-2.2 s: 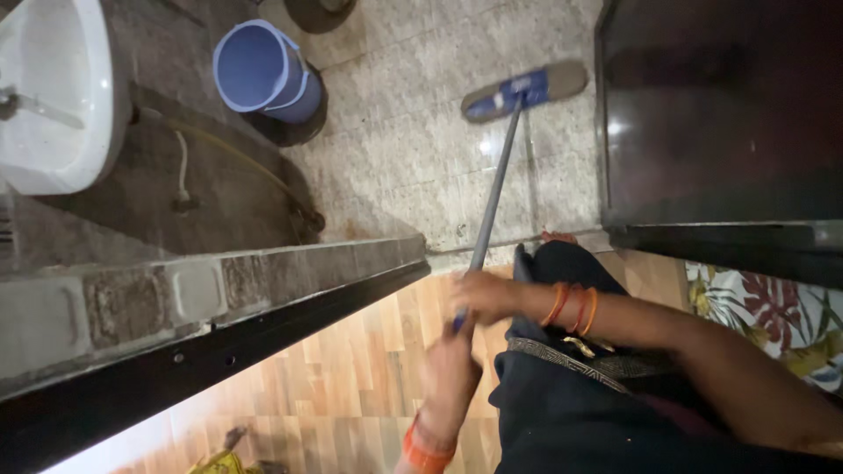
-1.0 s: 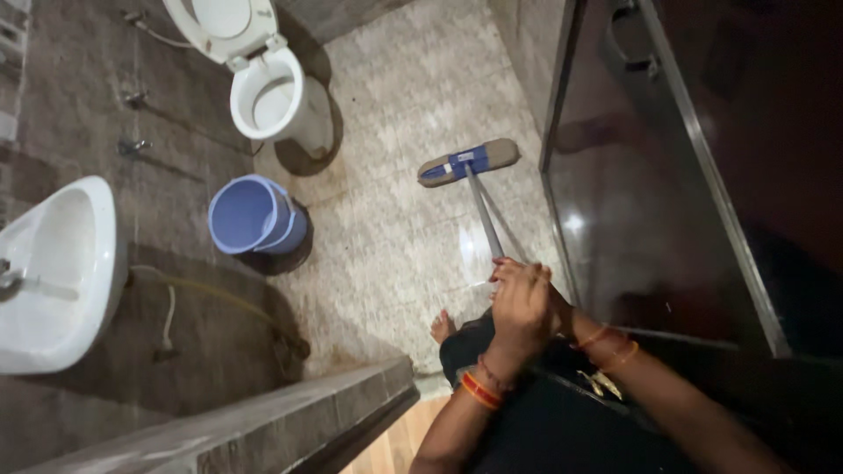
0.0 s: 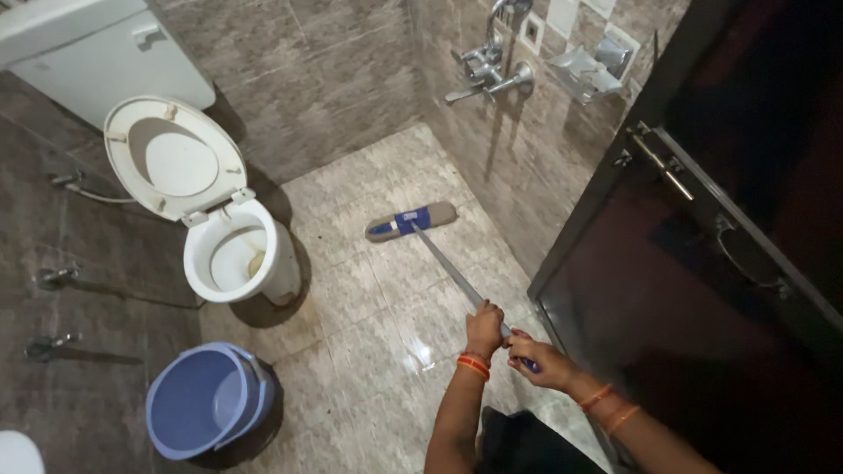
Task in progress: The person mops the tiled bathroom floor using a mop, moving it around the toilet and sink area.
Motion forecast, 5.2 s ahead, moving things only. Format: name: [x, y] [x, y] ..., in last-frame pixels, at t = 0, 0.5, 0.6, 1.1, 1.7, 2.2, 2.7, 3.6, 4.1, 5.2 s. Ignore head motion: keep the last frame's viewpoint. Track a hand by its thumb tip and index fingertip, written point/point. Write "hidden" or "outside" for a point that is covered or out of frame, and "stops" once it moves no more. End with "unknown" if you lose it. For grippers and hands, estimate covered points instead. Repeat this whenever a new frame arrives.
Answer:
flat mop with grey handle and blue head: [418, 229] [444, 262] [460, 289] [476, 322] [382, 250] [400, 273] [464, 352] [354, 270] [421, 323] [371, 280]
left hand: [505, 342]/[501, 323] [547, 371]/[542, 363] [569, 405]/[564, 391] [609, 432]/[597, 416] [482, 353]/[476, 340] [515, 392]/[509, 373] [601, 439]/[579, 427] [473, 366]/[467, 355] [563, 384]/[555, 385] [482, 360]/[475, 359]
right hand: [509, 362]/[512, 357] [567, 423]/[571, 418] [599, 455]/[602, 447] [630, 473]/outside [485, 381]/[481, 378] [523, 428]/[518, 425] outside [479, 404]/[476, 404] [573, 444]/[565, 434] [494, 413]/[479, 410]

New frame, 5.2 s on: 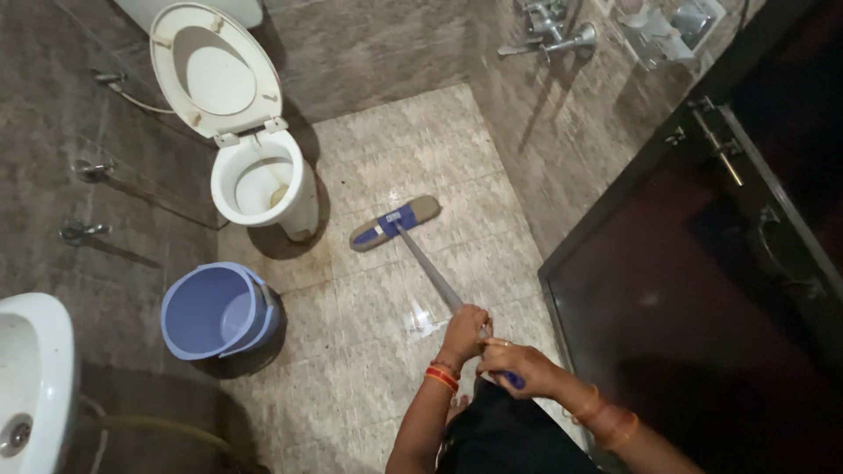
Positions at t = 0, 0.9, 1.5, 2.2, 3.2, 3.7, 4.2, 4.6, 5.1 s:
flat mop with grey handle and blue head: [399, 228] [479, 336] [442, 296] [397, 240] [533, 288] [467, 217] [485, 243] [540, 326] [505, 286]
left hand: [491, 327]/[485, 324] [579, 426]/[577, 403] [542, 378]/[537, 371] [503, 315]/[494, 314] [631, 381]/[607, 387] [533, 315]/[523, 311] [561, 368]/[552, 349] [642, 443]/[637, 419] [589, 383]/[587, 375]
right hand: [498, 376]/[483, 371] outside [544, 447]/[548, 446] [512, 366]/[514, 367] [650, 456]/[634, 445] [531, 363]/[521, 362] [571, 411]/[569, 407] outside [616, 440]/[604, 432]

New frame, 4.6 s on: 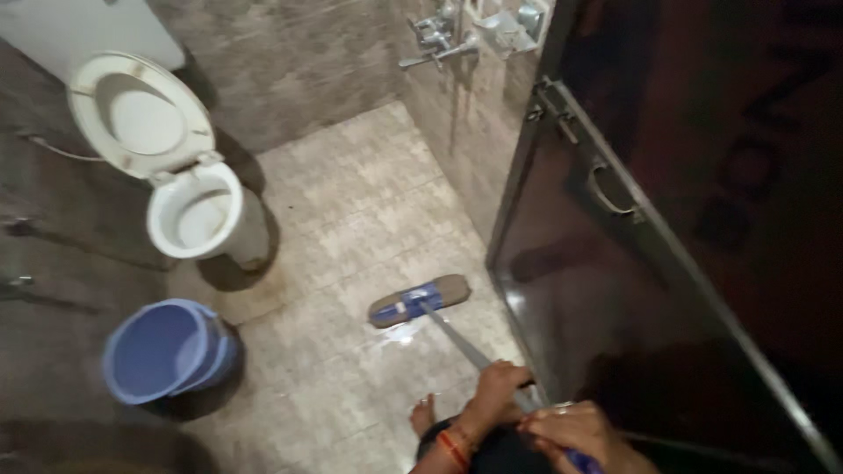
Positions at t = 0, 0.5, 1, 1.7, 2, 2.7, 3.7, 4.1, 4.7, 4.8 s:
flat mop with grey handle and blue head: [425, 307] [392, 275] [343, 221] [377, 279] [411, 331] [338, 276] [344, 297] [376, 335] [293, 292] [281, 284]
left hand: [536, 407]/[530, 385] [485, 357]/[482, 350] [426, 301]/[420, 288] [481, 378]/[468, 361] [529, 418]/[525, 396] [448, 352]/[440, 334] [456, 368]/[452, 357] [486, 390]/[484, 383] [396, 339]/[393, 336] [387, 335]/[382, 332]
right hand: [536, 434]/[530, 428] [474, 396]/[460, 389] [411, 320]/[403, 315] [470, 424]/[474, 415] [535, 464]/[526, 438] [424, 373]/[416, 351] [470, 412]/[466, 397] [497, 455]/[493, 439] [392, 380]/[387, 376] [381, 369]/[376, 366]

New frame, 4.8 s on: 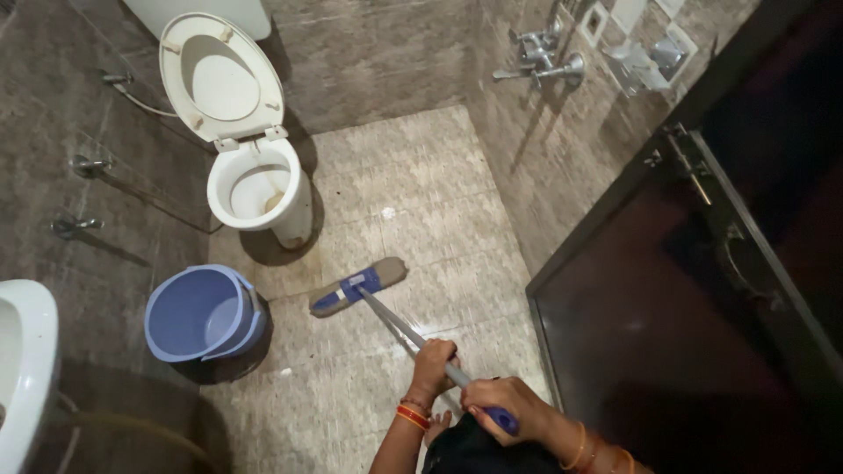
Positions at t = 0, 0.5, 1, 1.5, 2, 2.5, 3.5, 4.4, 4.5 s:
flat mop with grey handle and blue head: [364, 292] [343, 270] [435, 340] [515, 335] [468, 263] [445, 228] [537, 364] [432, 244] [427, 232]
left hand: [455, 360]/[452, 357] [450, 360]/[452, 357] [571, 396]/[563, 400] [645, 443]/[625, 441] [548, 347]/[532, 349] [500, 336]/[500, 329] [643, 470]/outside [521, 357]/[517, 345] [517, 343]/[511, 329]
right hand: [476, 413]/[470, 408] [482, 421]/[477, 407] [632, 458]/[628, 463] outside [548, 395]/[549, 409] [506, 395]/[503, 393] outside [529, 381]/[516, 377] [518, 362]/[509, 356]

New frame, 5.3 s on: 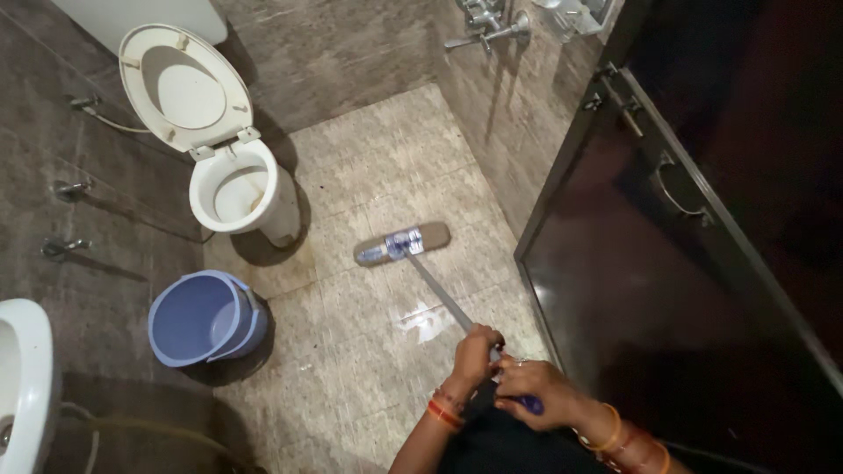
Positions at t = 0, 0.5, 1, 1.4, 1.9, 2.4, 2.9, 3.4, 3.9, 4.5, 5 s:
flat mop with grey handle and blue head: [408, 254] [414, 267] [348, 202] [348, 197] [405, 285] [398, 295] [327, 242] [332, 240] [400, 317] [354, 279] [309, 256]
left hand: [503, 364]/[496, 350] [502, 377]/[499, 367] [435, 314]/[436, 297] [445, 308]/[440, 298] [523, 388]/[515, 369] [500, 371]/[499, 362] [418, 323]/[417, 318] [441, 336]/[442, 331] [518, 385]/[514, 371] [472, 343]/[469, 337] [415, 333]/[407, 322]
right hand: [501, 405]/[504, 397] [493, 425]/[486, 422] [444, 335]/[425, 328] [445, 348]/[437, 336] [532, 428]/[536, 416] [503, 426]/[498, 420] [421, 366]/[414, 360] [459, 379]/[452, 367] [517, 435]/[533, 432] [460, 378]/[475, 384] [430, 372]/[433, 369]

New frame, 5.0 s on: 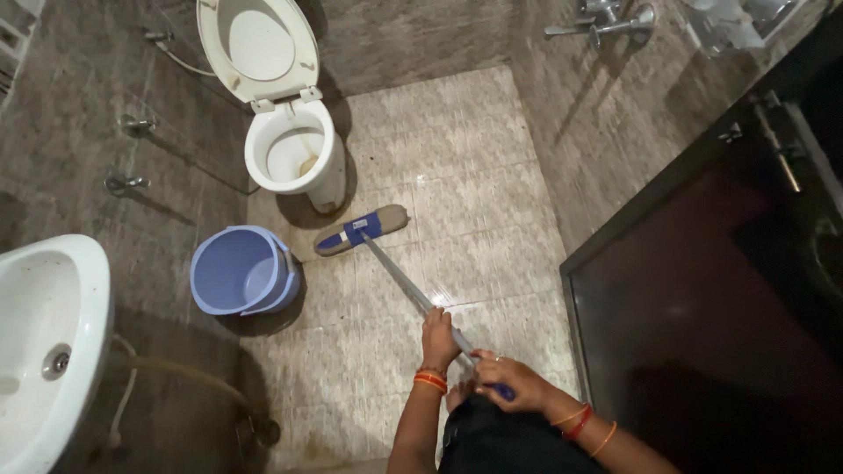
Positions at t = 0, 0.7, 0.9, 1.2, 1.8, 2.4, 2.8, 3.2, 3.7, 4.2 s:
flat mop with grey handle and blue head: [366, 238] [525, 321] [559, 317] [543, 266] [489, 154] [538, 256] [608, 375] [565, 359] [499, 307] [510, 341]
left hand: [457, 334]/[452, 321] [667, 415]/[637, 418] [698, 440]/[668, 438] [639, 383]/[615, 381] [530, 260]/[536, 250] [564, 385]/[557, 354] outside outside outside outside
right hand: [481, 388]/[485, 386] outside outside [659, 454]/[668, 473] [533, 299]/[534, 294] [566, 429]/[572, 428] outside outside [490, 471]/[500, 460] outside

